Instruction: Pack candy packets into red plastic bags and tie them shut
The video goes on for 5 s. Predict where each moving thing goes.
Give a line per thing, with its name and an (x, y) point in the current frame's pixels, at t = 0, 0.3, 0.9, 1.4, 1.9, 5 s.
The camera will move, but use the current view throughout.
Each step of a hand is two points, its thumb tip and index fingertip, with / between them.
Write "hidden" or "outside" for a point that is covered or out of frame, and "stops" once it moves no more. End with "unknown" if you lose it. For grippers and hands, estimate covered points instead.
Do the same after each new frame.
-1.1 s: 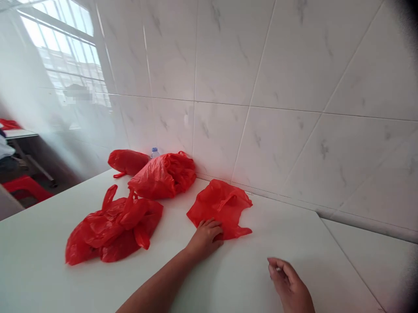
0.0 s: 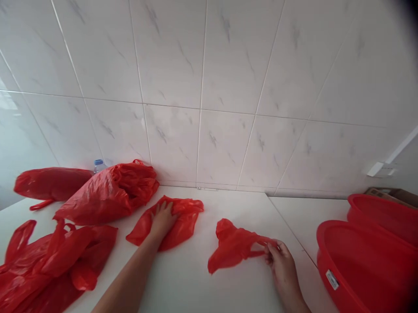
red plastic bag: (234, 245) (228, 250) (219, 247) (220, 239) (232, 240) hidden
red plastic basket: (372, 270) (372, 270) (372, 270) (372, 270) (372, 270) outside
left hand: (179, 213)/(175, 203) (209, 230)/(211, 220) (215, 244)/(217, 239) (199, 230)/(204, 225) unknown
right hand: (266, 243)/(266, 244) (262, 243)/(260, 244) (228, 259)/(235, 242) (241, 257)/(243, 261) (243, 252)/(240, 238) outside

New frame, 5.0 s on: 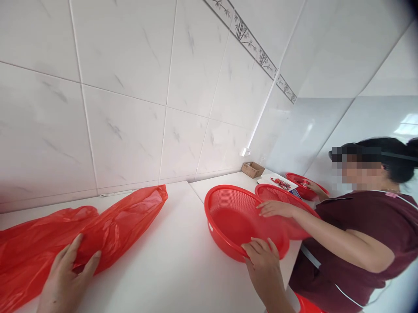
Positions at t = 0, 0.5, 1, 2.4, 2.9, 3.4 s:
red plastic bag: hidden (123, 229) (126, 229) (141, 236) (146, 235) (147, 236)
red plastic basket: (240, 222) (236, 182) stops
red plastic basket: (287, 211) (287, 211) (271, 226) (243, 233) stops
handful of red candy packets: hidden hidden (246, 214) hidden hidden (232, 205)
right hand: (252, 252)/(241, 247) (230, 209)/(229, 197) (259, 240)/(255, 234) unknown

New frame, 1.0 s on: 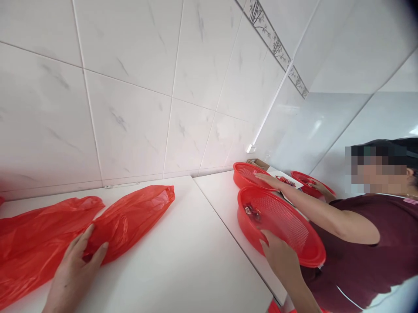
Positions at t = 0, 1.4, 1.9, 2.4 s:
red plastic bag: (131, 222) (146, 229) (151, 228) (152, 230)
red plastic basket: (280, 226) (254, 233) stops
handful of red candy packets: (252, 212) hidden hidden (237, 202)
left hand: (107, 239)/(93, 224) (112, 244)/(111, 228) (114, 244)/(113, 228) (115, 250)/(111, 225)

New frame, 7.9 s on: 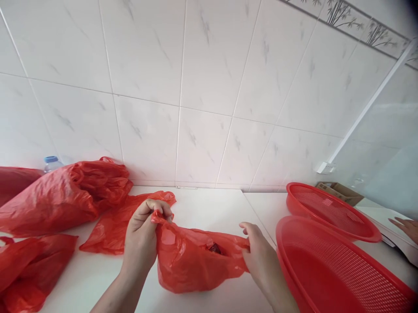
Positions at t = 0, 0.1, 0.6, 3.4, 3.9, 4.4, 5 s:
red plastic bag: (196, 259) (199, 258) (192, 257) (226, 253) (210, 258) (211, 259) (216, 272)
right hand: (248, 249)/(239, 227) (251, 244)/(246, 233) (246, 278)/(231, 270) (233, 214)/(212, 229) (218, 222)/(210, 213) (224, 214)/(219, 208) (223, 215)/(220, 219)

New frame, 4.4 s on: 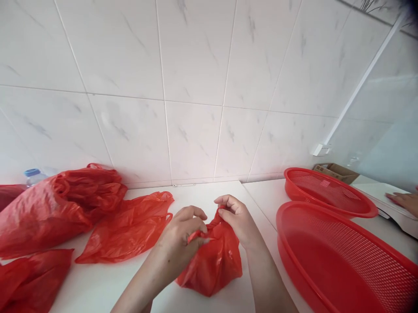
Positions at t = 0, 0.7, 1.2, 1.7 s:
red plastic bag: (210, 259) (218, 269) (183, 288) outside
left hand: (200, 238)/(204, 244) (229, 281)/(229, 232) (180, 294)/(195, 280) outside
right hand: (221, 210)/(216, 204) (222, 210)/(219, 213) (219, 216)/(221, 214) unknown

